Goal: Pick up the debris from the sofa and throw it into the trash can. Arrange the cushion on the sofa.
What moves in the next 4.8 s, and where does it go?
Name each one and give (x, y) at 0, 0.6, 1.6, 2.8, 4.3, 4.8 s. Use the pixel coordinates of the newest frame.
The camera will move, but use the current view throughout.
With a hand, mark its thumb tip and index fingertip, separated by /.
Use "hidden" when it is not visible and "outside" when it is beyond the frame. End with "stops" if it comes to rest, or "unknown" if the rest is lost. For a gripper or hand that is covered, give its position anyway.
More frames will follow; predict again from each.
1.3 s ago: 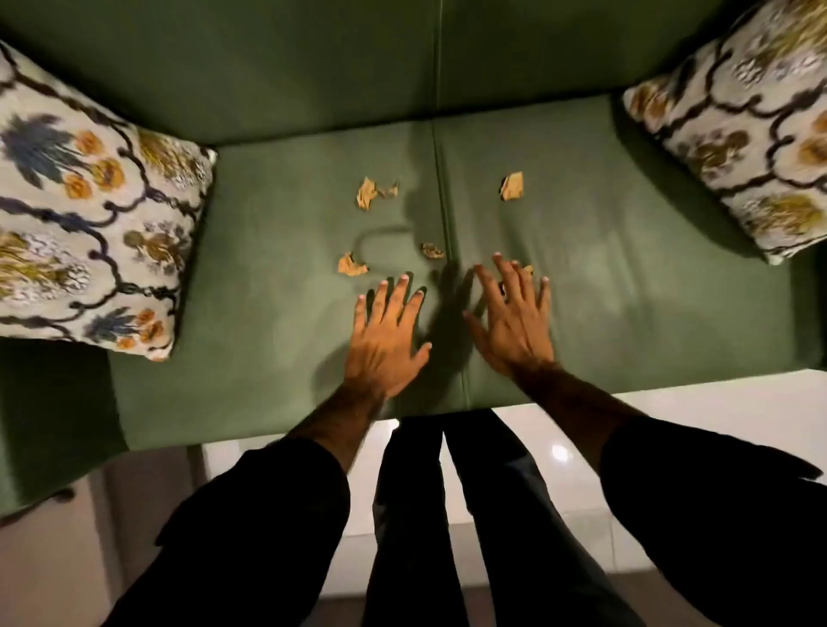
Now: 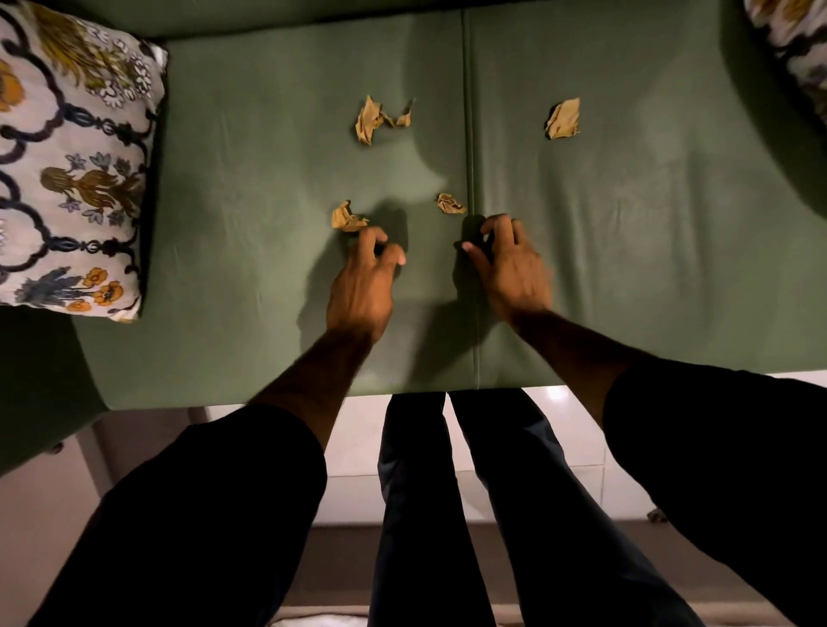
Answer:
torn dry leaf: (375, 119) (375, 119) (375, 119) (375, 119) (368, 313) hidden
flat dry leaf: (563, 119) (563, 119) hidden hidden (404, 333) (245, 514)
left hand: (376, 274)/(396, 260) (362, 264)/(366, 240) (278, 442)/(281, 430) (238, 459)/(239, 420) (364, 335)/(363, 316) unknown
right hand: (467, 245)/(485, 236) (443, 210)/(457, 185) (292, 444)/(293, 428) (282, 432)/(270, 412) (419, 338)/(412, 322) (251, 507)/(259, 500)

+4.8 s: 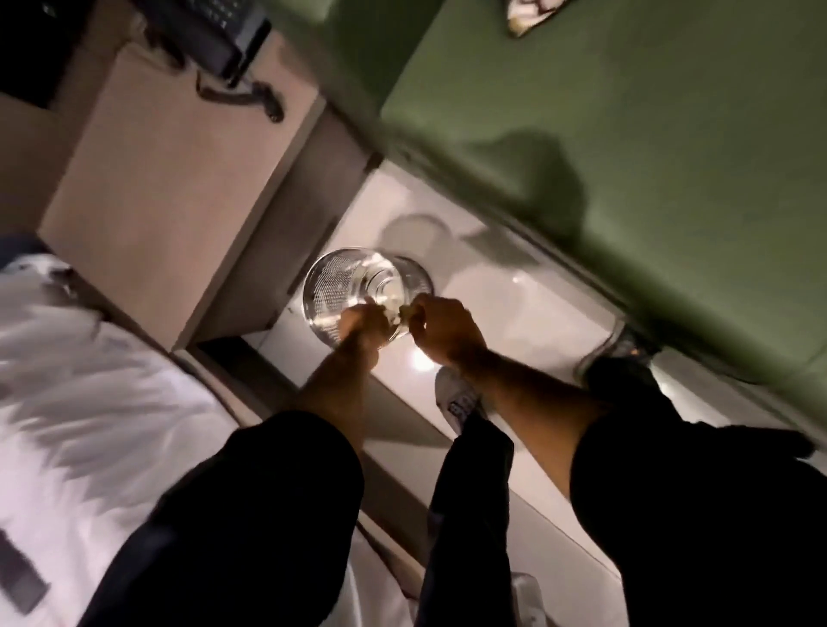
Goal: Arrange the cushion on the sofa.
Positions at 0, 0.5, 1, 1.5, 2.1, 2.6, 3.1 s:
floral patterned cushion: (532, 13) (532, 13) outside outside outside outside outside
right hand: (412, 312)/(413, 316) (408, 317)/(409, 284) outside outside outside outside outside

